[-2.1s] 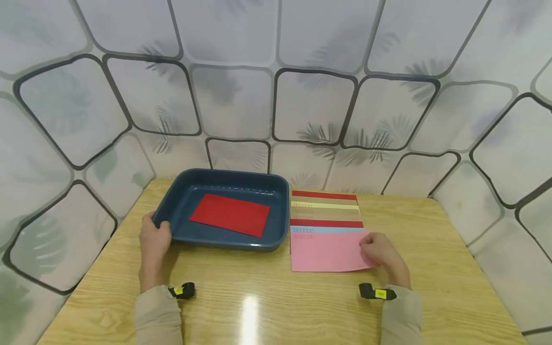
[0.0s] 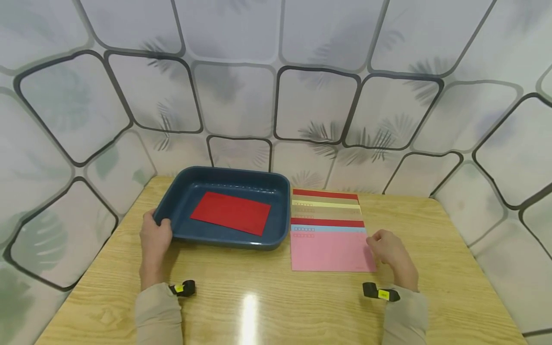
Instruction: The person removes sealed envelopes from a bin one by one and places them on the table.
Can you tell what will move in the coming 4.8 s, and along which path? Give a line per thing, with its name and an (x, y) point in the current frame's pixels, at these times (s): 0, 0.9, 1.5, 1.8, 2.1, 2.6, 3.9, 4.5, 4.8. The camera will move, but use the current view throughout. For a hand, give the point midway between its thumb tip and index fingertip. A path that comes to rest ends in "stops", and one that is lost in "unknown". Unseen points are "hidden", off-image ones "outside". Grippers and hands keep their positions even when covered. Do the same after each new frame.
right hand: (371, 242) (362, 231) (344, 224) (327, 222) (311, 221) (290, 217) (267, 218) (256, 215) (252, 214)

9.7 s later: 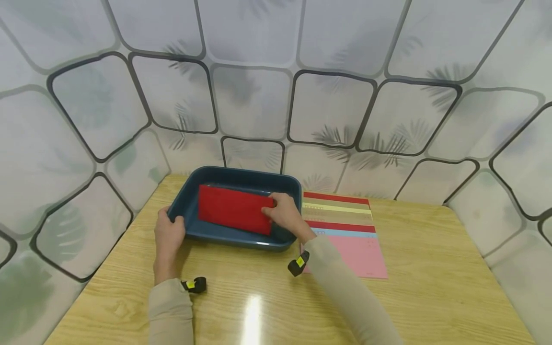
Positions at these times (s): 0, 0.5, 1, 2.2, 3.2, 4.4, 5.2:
red envelope: (236, 209) (240, 209) (239, 206) (253, 205) (279, 203) (312, 208) (335, 216)
right hand: (263, 208) (264, 201) (262, 199) (287, 188) (318, 193) (350, 206) (372, 216)

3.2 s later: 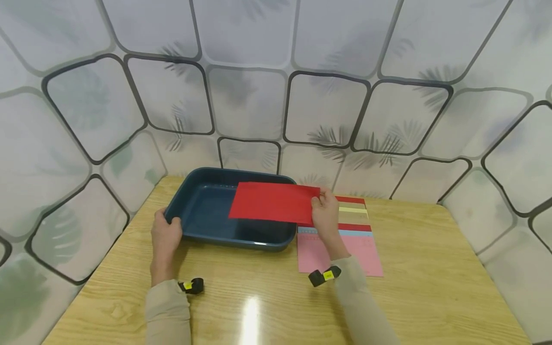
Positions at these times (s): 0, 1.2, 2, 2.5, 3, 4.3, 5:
red envelope: (275, 203) (308, 207) (331, 215) (337, 225) (346, 240) (343, 265) (342, 264)
right hand: (314, 193) (345, 205) (368, 215) (374, 222) (383, 231) (375, 250) (374, 248)

